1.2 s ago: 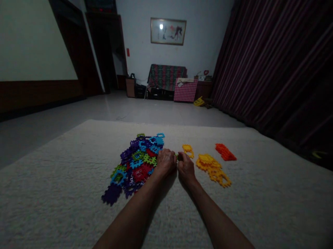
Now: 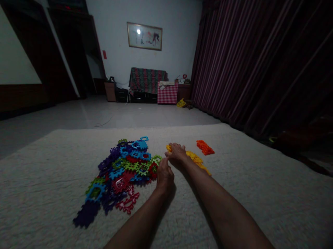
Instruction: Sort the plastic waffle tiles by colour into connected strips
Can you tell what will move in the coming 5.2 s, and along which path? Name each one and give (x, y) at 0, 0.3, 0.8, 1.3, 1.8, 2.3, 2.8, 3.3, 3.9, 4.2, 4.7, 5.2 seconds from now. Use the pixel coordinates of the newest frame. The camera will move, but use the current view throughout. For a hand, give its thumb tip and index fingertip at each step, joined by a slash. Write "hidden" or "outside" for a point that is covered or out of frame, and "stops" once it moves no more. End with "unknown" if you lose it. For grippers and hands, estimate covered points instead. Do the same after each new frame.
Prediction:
orange waffle tile: (207, 149) (207, 149) (204, 146) (201, 142) (200, 143) (195, 140) (191, 138) (190, 138) (187, 139) (187, 140) (192, 139) (192, 139)
left hand: (167, 168)/(172, 158) (168, 167)/(173, 160) (171, 167)/(174, 162) stops
right hand: (167, 152)/(169, 147) (176, 155)/(176, 152) (199, 147)/(202, 141) (197, 145)/(203, 141) (197, 145)/(201, 141) (193, 142)/(197, 138) (189, 140)/(193, 137) (188, 141)/(193, 137) (190, 143)/(185, 136) (188, 141)/(185, 139) (196, 137)/(192, 135) (195, 137)/(192, 135)

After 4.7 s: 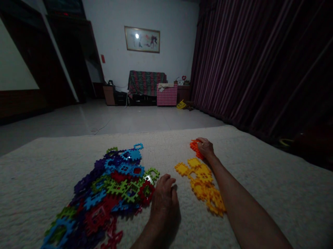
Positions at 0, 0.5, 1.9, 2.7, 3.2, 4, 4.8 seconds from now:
right hand: (199, 143)/(194, 140) (198, 142)/(195, 140) (195, 154)/(201, 144) (197, 157)/(201, 144) (196, 154)/(201, 143) (197, 159)/(195, 156) (196, 165)/(193, 160)

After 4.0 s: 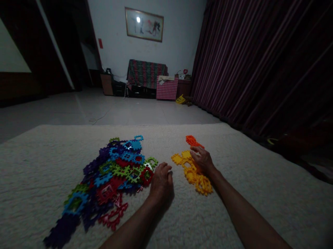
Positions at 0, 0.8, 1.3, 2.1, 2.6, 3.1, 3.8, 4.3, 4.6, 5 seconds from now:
solid yellow waffle tile: hidden hidden hidden hidden hidden (190, 162) (190, 163) (201, 161) (206, 156) (208, 156)
right hand: (191, 151)/(190, 148) (190, 155)/(187, 152) (188, 159)/(186, 154) (191, 161)/(189, 152) (189, 191)/(187, 166) (195, 166)/(191, 159) (197, 160)/(195, 160) (200, 164)/(201, 157) (203, 158)/(206, 154) (206, 157)/(207, 154)

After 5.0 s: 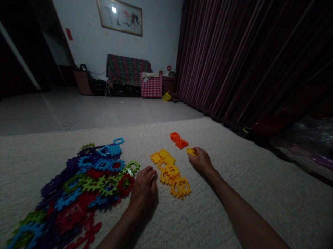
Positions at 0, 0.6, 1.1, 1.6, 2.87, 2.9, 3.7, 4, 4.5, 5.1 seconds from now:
solid yellow waffle tile: (170, 161) (170, 161) (170, 161) (170, 161) (170, 161) (171, 161) (188, 151) (188, 151) (188, 153) (190, 153)
right hand: (190, 154)/(192, 150) (193, 152)/(195, 148) (190, 155)/(191, 152) (188, 156)/(190, 152) (173, 167)/(172, 156) (174, 165)/(173, 155) (185, 154)/(188, 147) (186, 154)/(188, 147) (187, 155)/(188, 148) (168, 160)/(167, 157)

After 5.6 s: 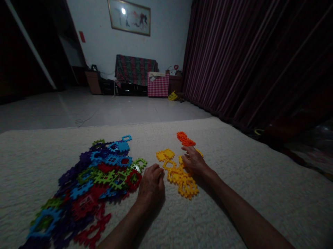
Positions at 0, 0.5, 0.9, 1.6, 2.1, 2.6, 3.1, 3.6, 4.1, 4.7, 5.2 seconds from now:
solid yellow waffle tile: (182, 160) (183, 158) (197, 151) (196, 153) (198, 153) (198, 153) (198, 153) hidden hidden hidden hidden
solid yellow waffle tile: (169, 154) (169, 154) (169, 154) (169, 154) (170, 154) (179, 154) (179, 155) (187, 153) (195, 151) stops
left hand: (160, 174)/(165, 171) (160, 174)/(165, 172) (160, 174)/(164, 171) (160, 175)/(164, 171) (159, 174)/(164, 171) (159, 174)/(163, 171) (160, 174)/(163, 171) (159, 174)/(163, 171) (159, 174)/(164, 171) (159, 173)/(163, 169) (149, 180)/(153, 181)
right hand: (185, 157)/(181, 150) (180, 158)/(183, 152) (195, 153)/(197, 147) (193, 154)/(194, 145) (169, 159)/(167, 154) (182, 151)/(176, 147) (177, 157)/(179, 149) unknown

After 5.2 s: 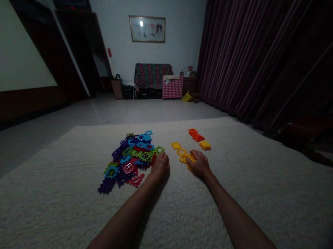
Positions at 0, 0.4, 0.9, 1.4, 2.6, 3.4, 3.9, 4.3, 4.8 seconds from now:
right hand: (188, 158)/(189, 153) (188, 158)/(188, 154) (189, 158)/(188, 156) (191, 160)/(189, 157) (191, 158)/(188, 156) (191, 160)/(188, 157) (192, 160)/(189, 157) (184, 166)/(185, 155) (185, 165)/(185, 157)

